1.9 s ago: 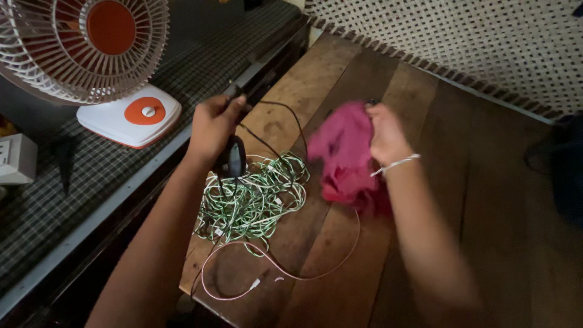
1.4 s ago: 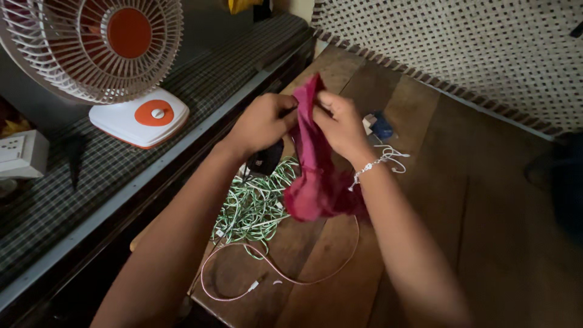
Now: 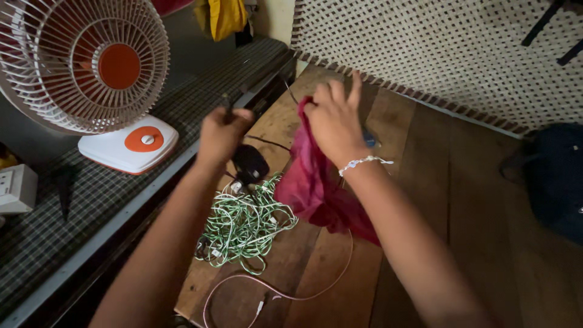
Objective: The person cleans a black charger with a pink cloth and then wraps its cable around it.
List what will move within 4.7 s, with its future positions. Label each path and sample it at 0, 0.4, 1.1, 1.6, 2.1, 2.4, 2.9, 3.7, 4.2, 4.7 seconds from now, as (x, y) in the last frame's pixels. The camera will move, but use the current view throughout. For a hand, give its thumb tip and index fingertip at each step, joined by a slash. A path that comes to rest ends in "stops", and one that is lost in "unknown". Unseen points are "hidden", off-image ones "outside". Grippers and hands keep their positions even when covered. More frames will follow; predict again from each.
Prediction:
black charger with cable: (250, 163) (270, 177) (264, 179) (226, 151) (212, 174) (271, 183) (264, 156) (267, 161) (280, 167) (339, 143)
pink cloth: (315, 187) (311, 190) (299, 188) (298, 192) (329, 179) (313, 182) (318, 184) (324, 190) (318, 222) (318, 222)
left hand: (249, 118)/(249, 115) (277, 138)/(278, 123) (227, 106)/(250, 110) (160, 86)/(172, 94) (239, 118)/(234, 114) (281, 114)/(281, 129) (232, 79)/(247, 93) (210, 86)/(227, 97) (231, 88)/(253, 92) (267, 171)/(254, 157)
right hand: (310, 112)/(311, 113) (294, 121)/(290, 117) (281, 132)/(277, 129) (304, 136)/(302, 135) (326, 125)/(322, 119) (298, 133)/(296, 131) (319, 145)/(316, 139) (342, 148)/(338, 142) (283, 187)/(284, 151) (330, 139)/(341, 127)

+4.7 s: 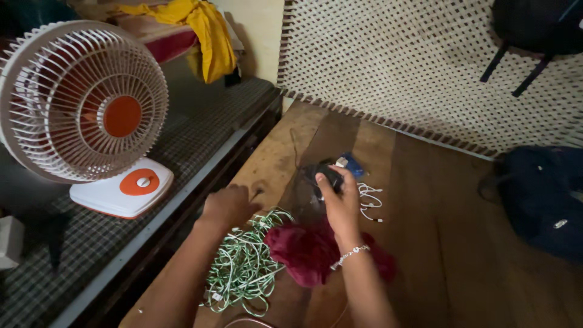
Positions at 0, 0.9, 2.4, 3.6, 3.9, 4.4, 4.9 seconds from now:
black charger with cable: (326, 179) (292, 161) (271, 135) (274, 146) (298, 124) (302, 151) (290, 141)
left hand: (260, 208)/(245, 195) (264, 170)/(271, 176) (227, 174)/(222, 167) (275, 150)/(280, 149) (287, 172)/(297, 179) (282, 150)/(270, 143) (282, 129)/(289, 139)
right hand: (318, 176)/(328, 165) (308, 159)/(310, 144) (277, 147)/(284, 125) (285, 156)/(288, 130) (302, 137)/(311, 112) (306, 161)/(299, 136) (305, 149)/(303, 126)

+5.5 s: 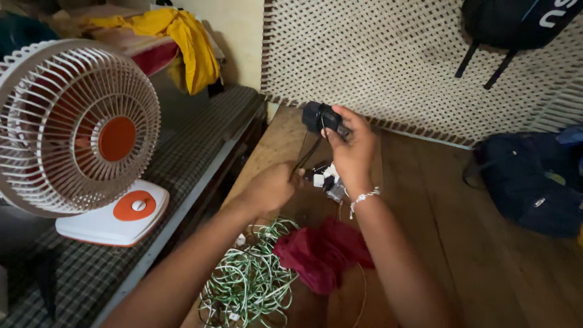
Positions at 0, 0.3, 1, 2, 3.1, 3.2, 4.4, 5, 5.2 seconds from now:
black charger with cable: (322, 119) (320, 133) (311, 122) (317, 139) (325, 120) (325, 124) (313, 124) (317, 109) (316, 110)
left hand: (304, 171)/(299, 178) (279, 139)/(280, 132) (300, 134)/(301, 144) (285, 133)/(284, 126) (309, 182)/(302, 182) (294, 179)/(294, 173) (295, 125)/(304, 114) (309, 137)/(311, 124) (303, 134)/(308, 129)
right hand: (326, 130)/(335, 107) (328, 142)/(324, 117) (330, 135)/(327, 110) (321, 148)/(318, 125) (333, 133)/(342, 113) (332, 135)/(339, 114) (333, 139)/(330, 113) (332, 122)/(325, 100) (327, 123)/(327, 102)

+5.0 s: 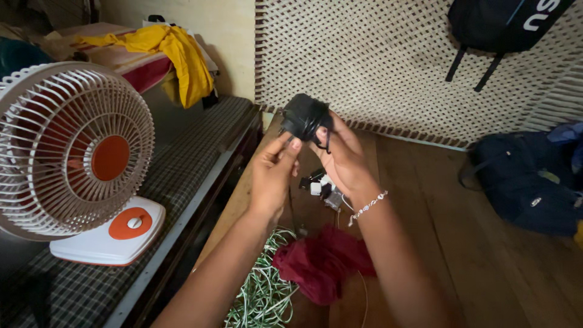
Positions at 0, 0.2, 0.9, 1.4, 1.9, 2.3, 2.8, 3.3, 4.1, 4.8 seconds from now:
black charger with cable: (305, 118) (304, 118) (307, 139) (300, 161) (297, 138) (313, 134) (301, 176) (308, 173) (310, 141) (306, 149)
left hand: (299, 144)/(300, 132) (293, 142)/(297, 137) (278, 180)/(277, 180) (297, 135)/(287, 125) (289, 154)/(295, 156) (284, 175)/(286, 175) (290, 171)/(293, 163) (300, 145)/(303, 140) (295, 172)/(305, 156) (306, 180)/(302, 173)
right hand: (320, 130)/(313, 108) (316, 130)/(315, 110) (310, 153)/(315, 125) (314, 171)/(307, 144) (310, 153)/(308, 129) (316, 147)/(325, 126) (311, 183)/(307, 156) (327, 181)/(315, 148) (328, 149)/(318, 145) (321, 149)/(315, 152)

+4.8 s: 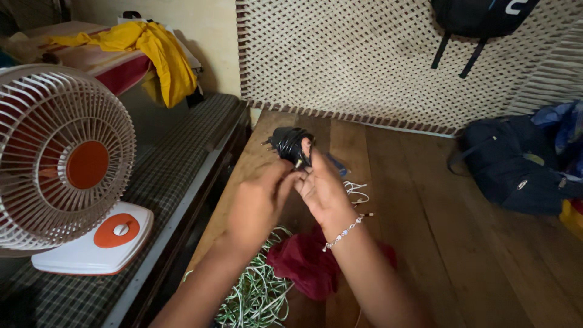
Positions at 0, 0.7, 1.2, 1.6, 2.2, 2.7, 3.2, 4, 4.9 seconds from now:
black charger with cable: (291, 145) (287, 140) (282, 148) (288, 141) (283, 144) (282, 147) (285, 158) (287, 166) (283, 172)
left hand: (293, 176)/(288, 169) (286, 173)/(282, 165) (278, 185)/(281, 173) (282, 174)/(278, 164) (264, 163)/(266, 157) (261, 168)/(265, 169) (259, 166)/(264, 158) (262, 163)/(269, 165) (252, 180)/(262, 164)
right hand: (308, 143)/(301, 147) (304, 140)/(288, 140) (301, 146)/(279, 143) (293, 152)/(301, 133) (288, 160)/(304, 135) (283, 161)/(301, 124) (290, 166)/(290, 134) (297, 159)/(284, 154) (296, 159)/(282, 164)

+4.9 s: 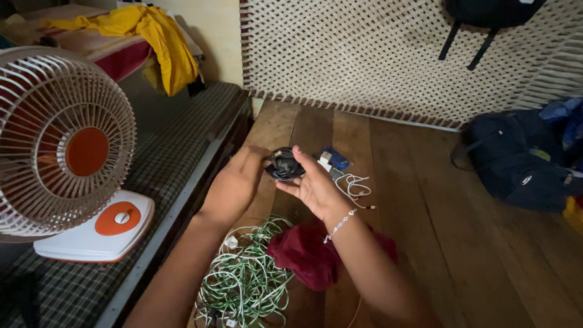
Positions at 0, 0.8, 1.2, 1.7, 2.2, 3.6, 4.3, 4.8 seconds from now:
black charger with cable: (285, 164) (286, 164) (293, 182) (297, 180) (302, 176) (324, 173) stops
pink cloth: (311, 254) (311, 254) (311, 254) (311, 254) (311, 254) (311, 254) (324, 244) (338, 240)
left hand: (254, 172)/(264, 156) (258, 153)/(271, 155) (266, 164)/(277, 169) (246, 176)/(262, 176) (240, 194)/(260, 195) (203, 248)/(180, 226) (216, 285)/(198, 255) (212, 311)/(190, 284)
right hand: (299, 151)/(284, 155) (305, 166)/(303, 152) (309, 190)/(304, 184) (310, 193)/(303, 189) (316, 180)/(319, 177) (273, 190)/(280, 172) (278, 243)/(269, 239) (254, 254)/(254, 244)

